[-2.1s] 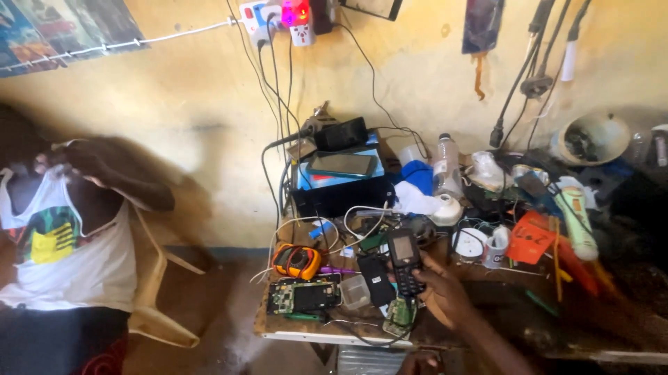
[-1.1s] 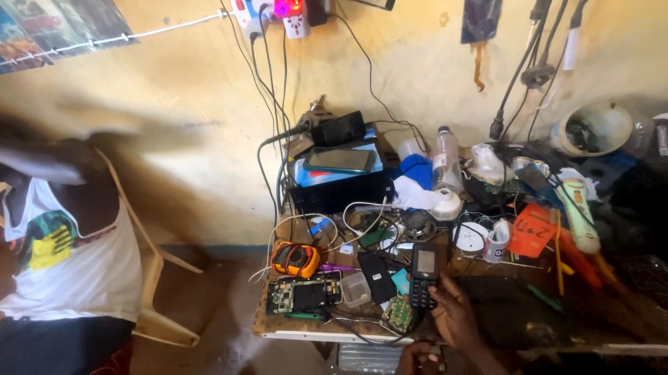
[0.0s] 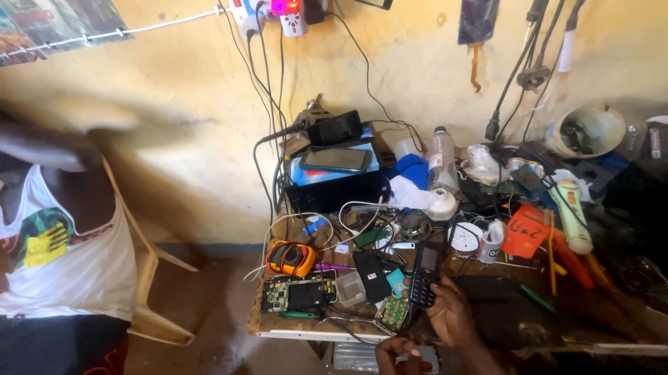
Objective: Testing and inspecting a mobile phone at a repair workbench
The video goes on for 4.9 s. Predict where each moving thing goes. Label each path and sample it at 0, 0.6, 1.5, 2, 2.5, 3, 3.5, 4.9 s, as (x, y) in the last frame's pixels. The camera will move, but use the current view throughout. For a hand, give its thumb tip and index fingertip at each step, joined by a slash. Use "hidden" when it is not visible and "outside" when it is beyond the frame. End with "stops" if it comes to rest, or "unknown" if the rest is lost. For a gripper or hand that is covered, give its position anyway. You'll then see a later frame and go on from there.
black keypad phone: (425, 274) (423, 275) (428, 275) (463, 270) (456, 222) (439, 238) (461, 235) (464, 285)
black charging cable: (381, 343) (383, 341) (379, 344) (381, 343) (381, 344) (382, 344) (380, 343) (397, 331)
left hand: (415, 350)/(404, 350) (415, 351)/(397, 328) (415, 346)/(397, 329) (385, 348)/(395, 338) unknown
right hand: (433, 286)/(422, 265) (431, 286)/(419, 268) (437, 286)/(424, 271) (469, 293)/(470, 260) (462, 243)/(443, 208) (444, 262)/(434, 224) (463, 252)/(448, 224) (465, 301)/(460, 274)

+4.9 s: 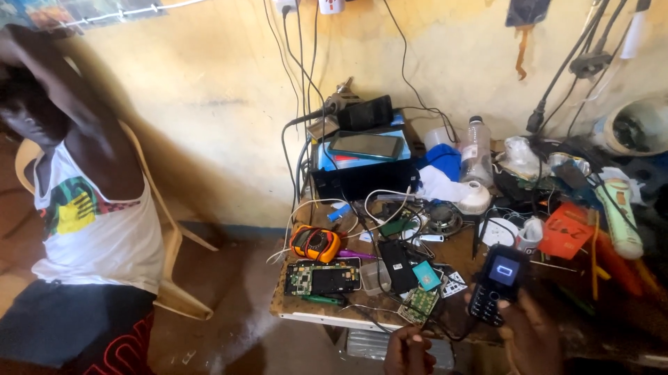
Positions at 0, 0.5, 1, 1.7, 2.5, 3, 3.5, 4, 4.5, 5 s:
black keypad phone: (498, 285) (499, 288) (499, 289) (491, 295) (491, 296) (487, 295) (481, 299) (472, 305) (466, 310) (446, 321)
black charging cable: (426, 328) (427, 328) (425, 327) (422, 329) (422, 329) (425, 329) (437, 355) (374, 333) (369, 331) (369, 331)
left hand: (415, 331)/(420, 332) (411, 333)/(417, 332) (410, 331)/(416, 330) (410, 330)/(416, 331) (409, 331)/(415, 331) (410, 329)/(415, 330) (427, 336)/(430, 331) (445, 344)/(451, 338) (446, 343)/(448, 339) (431, 348)/(435, 334)
right hand: (499, 302)/(494, 274) (500, 304)/(495, 275) (502, 306)/(498, 273) (494, 312)/(488, 282) (493, 311)/(485, 285) (491, 313)/(487, 286) (485, 316)/(477, 289) (476, 321)/(459, 301) (474, 327)/(458, 305) (453, 338)/(440, 323)

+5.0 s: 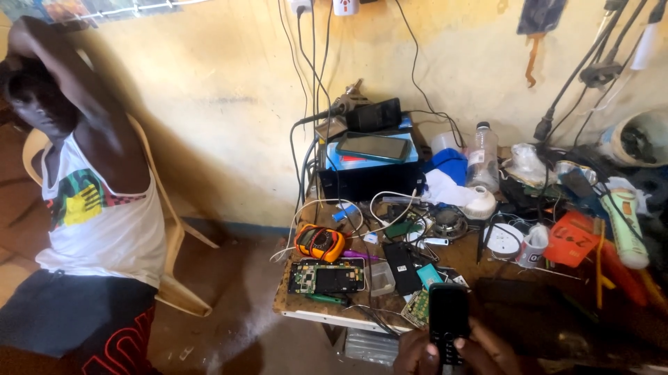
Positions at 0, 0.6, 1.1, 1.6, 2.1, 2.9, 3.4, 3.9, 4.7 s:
black keypad phone: (449, 323) (446, 327) (449, 330) (435, 341) (407, 337) (408, 341) (420, 333) (414, 337) (411, 339)
left hand: (434, 349)/(438, 335) (431, 350)/(434, 354) (433, 350)/(442, 350) (410, 343)/(424, 339) (394, 338)/(400, 340) (399, 335)/(402, 336) (408, 337)/(406, 330) (405, 338)/(403, 333) (402, 340)/(400, 338)
right hand: (456, 340)/(442, 324) (458, 322)/(450, 310) (459, 327)/(446, 308) (444, 334)/(434, 318) (410, 324)/(407, 322) (418, 339)/(411, 334) (424, 330)/(426, 326) (426, 335)/(420, 328) (465, 319)/(465, 332)

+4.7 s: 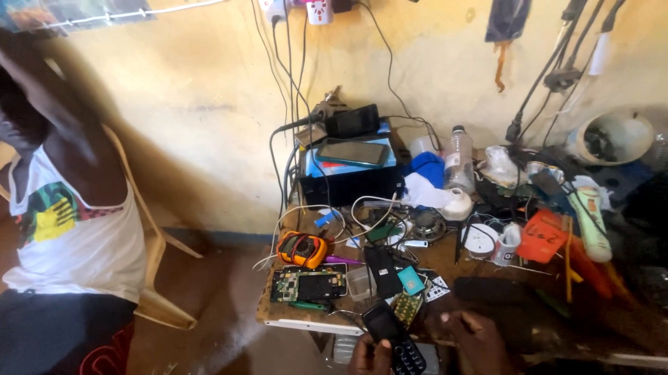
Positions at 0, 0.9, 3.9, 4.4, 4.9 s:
black keypad phone: (394, 340) (390, 339) hidden (420, 355) (405, 359)
black charging cable: (352, 324) (352, 324) (352, 324) (371, 302) (370, 313)

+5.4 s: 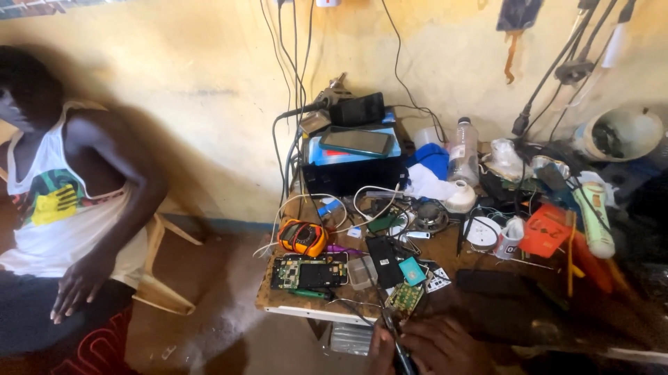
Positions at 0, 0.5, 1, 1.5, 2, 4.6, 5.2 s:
black keypad phone: (400, 347) (411, 343) (408, 343) (406, 343) (404, 343) (420, 360) (414, 350)
black charging cable: (376, 290) (385, 294) (385, 294) (384, 293) (384, 294) (377, 303) (376, 290)
left hand: (386, 325)/(397, 322) (399, 332)/(395, 324) (402, 333)/(399, 309) (404, 333)/(399, 316) (405, 332)/(401, 318) (388, 356)/(428, 329) (389, 338)/(418, 316)
right hand: (405, 348)/(401, 335) (420, 346)/(414, 337) (414, 346)/(409, 335) (415, 344)/(403, 340) (418, 351)/(411, 343) (481, 315)/(472, 303) (463, 314)/(463, 305)

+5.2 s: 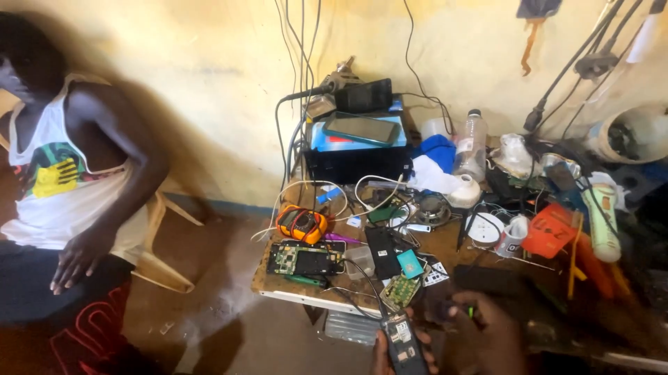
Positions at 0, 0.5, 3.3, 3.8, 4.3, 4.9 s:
black keypad phone: (403, 345) (395, 346) (412, 335) (416, 312) (420, 282) (378, 300)
black charging cable: (369, 283) (360, 285) (354, 304) (359, 308) (366, 312) (341, 299)
left hand: (378, 332)/(409, 312) (368, 332)/(402, 311) (402, 330)/(389, 314) unknown
right hand: (454, 313)/(456, 304) (433, 284)/(437, 268) unknown

